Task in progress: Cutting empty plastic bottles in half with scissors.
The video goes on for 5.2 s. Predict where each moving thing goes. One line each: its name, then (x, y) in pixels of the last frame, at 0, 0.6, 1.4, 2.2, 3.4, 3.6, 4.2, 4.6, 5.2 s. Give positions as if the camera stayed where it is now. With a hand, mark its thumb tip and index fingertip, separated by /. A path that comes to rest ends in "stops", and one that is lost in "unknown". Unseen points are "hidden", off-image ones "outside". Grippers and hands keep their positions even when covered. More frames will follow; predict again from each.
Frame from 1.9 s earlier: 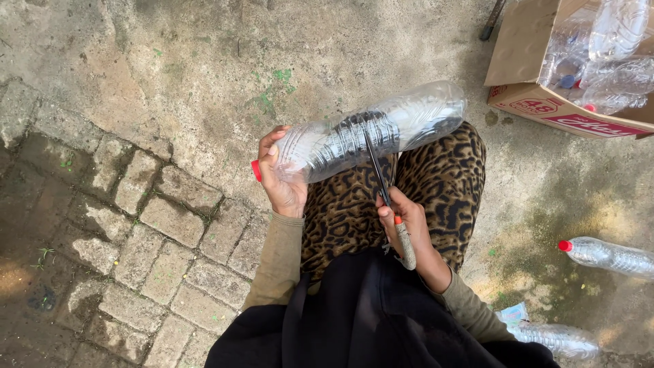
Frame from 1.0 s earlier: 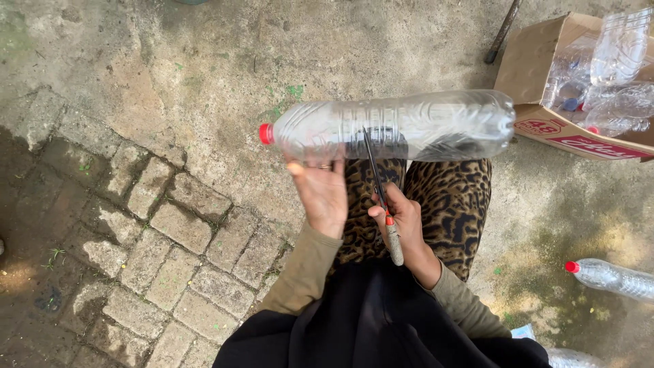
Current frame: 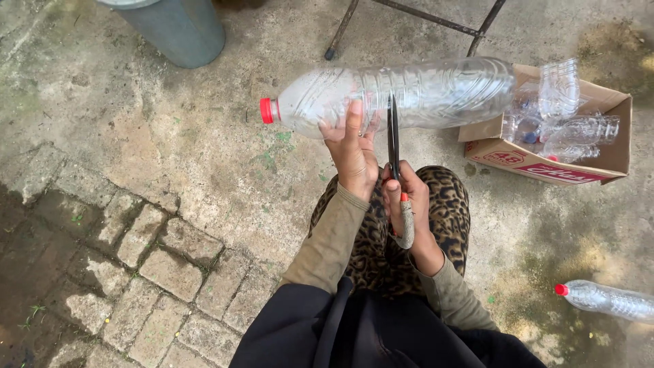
clear plastic bottle with red cap: (390, 97) (389, 112) (383, 116) (378, 117) (375, 127) (375, 128) (374, 128) (372, 131) (373, 134)
scissors with orange wrapped handles: (396, 176) (393, 182) (389, 184) (387, 186) (386, 186) (385, 187) (387, 190) stops
left hand: (359, 111)/(327, 100) (356, 123)/(331, 117) (352, 128)/(328, 123) (352, 132)/(325, 123) (366, 142)/(345, 128) (365, 144)/(345, 129) (366, 150)/(347, 127) (364, 154)/(345, 128) (365, 157)/(346, 126)
right hand: (390, 180)/(383, 178) (380, 184)/(386, 184) (377, 186)/(381, 189) (378, 188)/(375, 193) (378, 189)/(376, 196) (377, 190)/(375, 198) (382, 194)/(376, 199) (378, 197)/(374, 203) (378, 197)/(372, 203)

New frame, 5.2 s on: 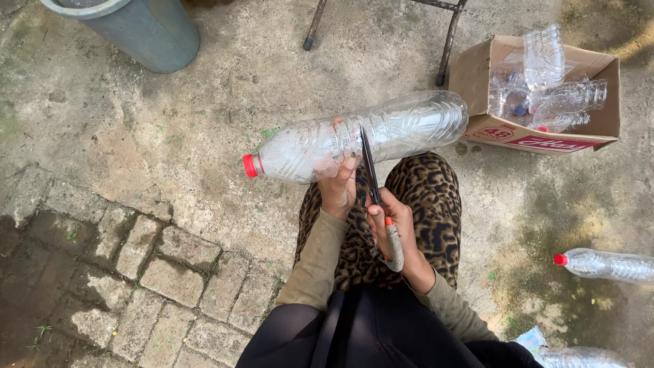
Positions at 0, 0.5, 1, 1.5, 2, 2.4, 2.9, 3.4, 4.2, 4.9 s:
clear plastic bottle with red cap: (360, 137) (371, 133) (375, 134) (370, 131) (369, 136) (364, 138) (374, 138) (372, 138) (368, 140) (372, 136)
left hand: (353, 162)/(331, 130) (336, 162)/(337, 131) (351, 158)/(339, 128) (350, 157)/(332, 128) (352, 162)/(337, 134) (351, 165)/(328, 128) (359, 163)/(337, 126) (361, 164)/(328, 125) (358, 171)/(323, 124) (364, 162)/(328, 126)

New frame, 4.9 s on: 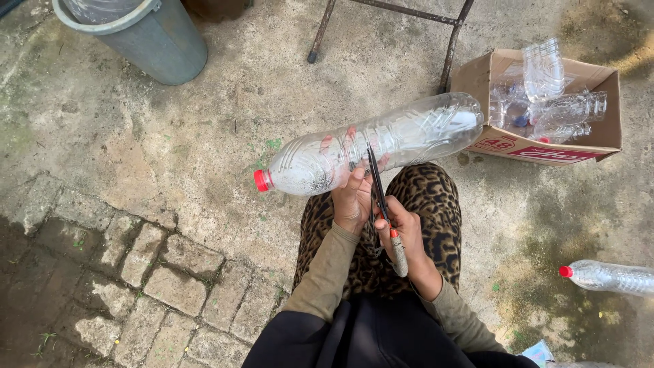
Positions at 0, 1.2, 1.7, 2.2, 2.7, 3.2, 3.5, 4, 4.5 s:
clear plastic bottle with red cap: (372, 144) (371, 144) (368, 144) (363, 147) (364, 139) (360, 137) (363, 135) (361, 141) (362, 143)
left hand: (364, 169)/(329, 135) (361, 171)/(340, 141) (361, 171)/(331, 138) (362, 174)/(325, 135) (355, 165)/(323, 132) (345, 161)/(318, 127) (344, 164)/(319, 125) (346, 173)/(317, 131) (347, 173)/(324, 136)
right hand: (374, 220)/(377, 214) (375, 219)/(377, 212) (372, 218)/(375, 214) (380, 219)/(372, 220) (380, 211)/(375, 212) (385, 216)/(375, 216) (394, 219)/(374, 218) (378, 214)/(369, 214) (376, 216)/(371, 211)

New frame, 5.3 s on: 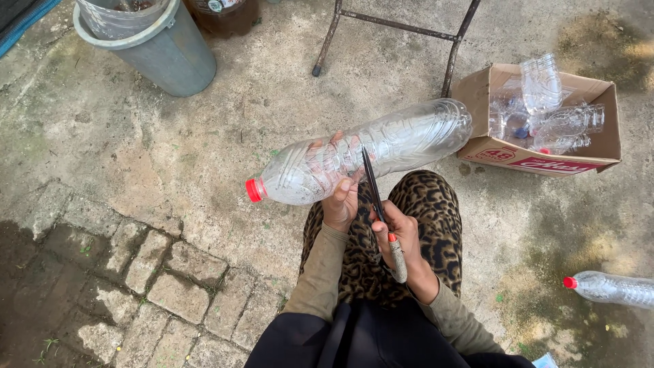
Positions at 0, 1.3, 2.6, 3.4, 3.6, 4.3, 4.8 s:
clear plastic bottle with red cap: (363, 152) (354, 150) (355, 152) (397, 166) (394, 164) (361, 133) (353, 101)
scissors with orange wrapped handles: (381, 216) (381, 207) (383, 215) (414, 249) (419, 250) (388, 211) (368, 167)
left hand: (348, 181)/(327, 146) (349, 176)/(316, 137) (348, 184)/(321, 144) (389, 197)/(341, 141) (393, 195)/(338, 146) (362, 165)/(310, 114) (344, 132)/(313, 92)
right hand: (373, 224)/(372, 220) (376, 212)/(368, 216) (375, 223)/(372, 225) (420, 267)/(399, 253) (423, 270)/(402, 251) (389, 224)/(376, 216) (358, 171)/(357, 175)

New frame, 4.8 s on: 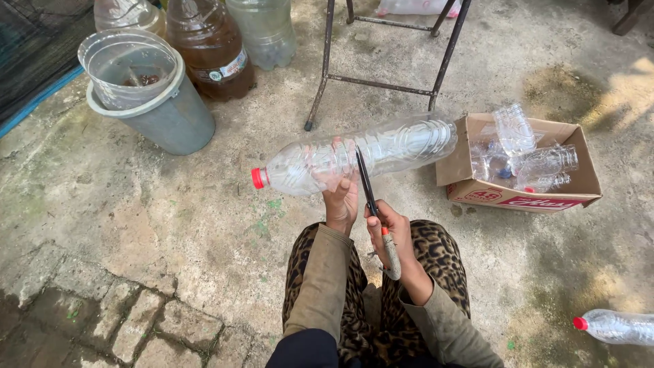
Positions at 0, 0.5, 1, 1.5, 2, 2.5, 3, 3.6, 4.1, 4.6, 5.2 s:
clear plastic bottle with red cap: (358, 154) (352, 154) (355, 153) (354, 153) (355, 156) (352, 150) (368, 154) (362, 179) (359, 184) (354, 183) (348, 183)
scissors with orange wrapped handles: (375, 212) (367, 207) (367, 207) (368, 207) (373, 209) (374, 207) (388, 215) (399, 234) (398, 225) (385, 228) (395, 224)
left hand: (351, 181)/(321, 148) (348, 171)/(322, 145) (348, 171)/(321, 145) (349, 171)/(321, 145) (352, 176)/(325, 145) (351, 171)/(324, 141) (366, 178)/(342, 139) (369, 202)/(339, 162) (364, 203)/(336, 169) (370, 197)/(329, 177) (368, 191)/(334, 172)
right hand: (367, 216)/(365, 220) (359, 211)/(361, 213) (359, 210)/(362, 214) (358, 211)/(363, 216) (366, 213)/(365, 218) (363, 210)/(367, 216) (394, 218)/(377, 228) (414, 234)/(386, 248) (417, 223)/(386, 241) (396, 228)/(375, 241) (420, 216)/(388, 239)

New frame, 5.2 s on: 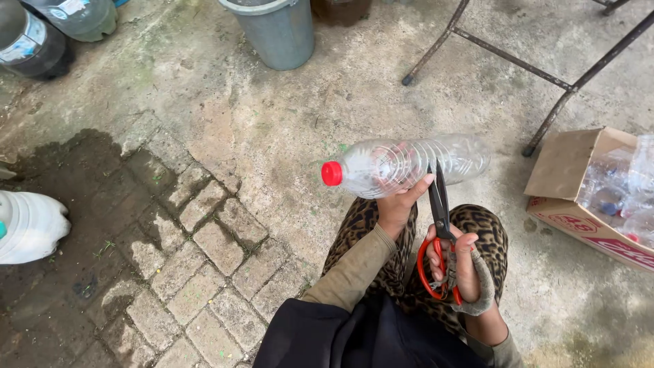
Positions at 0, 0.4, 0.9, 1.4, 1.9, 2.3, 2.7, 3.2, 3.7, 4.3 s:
clear plastic bottle with red cap: (409, 165) (404, 165) (398, 162) (392, 164) (363, 169) (298, 196) (256, 229) (260, 231) (253, 236) (259, 218)
scissors with orange wrapped handles: (442, 228) (435, 228) (421, 223) (413, 226) (391, 230) (346, 239) (315, 266) (312, 274) (312, 275) (311, 267)
left hand: (428, 181)/(397, 147) (419, 183)/(386, 147) (406, 181)/(371, 148) (393, 184)/(361, 150) (362, 191)/(330, 159) (311, 213)/(263, 195) (274, 243)/(222, 235) (276, 246)/(226, 235) (270, 252)/(218, 241) (269, 241)/(230, 227)
right hand: (476, 234)/(428, 239) (466, 234)/(422, 237) (425, 231)/(407, 232) (414, 234)/(400, 234) (389, 241)/(380, 239) (353, 253)/(342, 252) (328, 273)/(318, 275) (323, 283)/(313, 283) (328, 278)/(312, 279) (325, 283)/(310, 276)

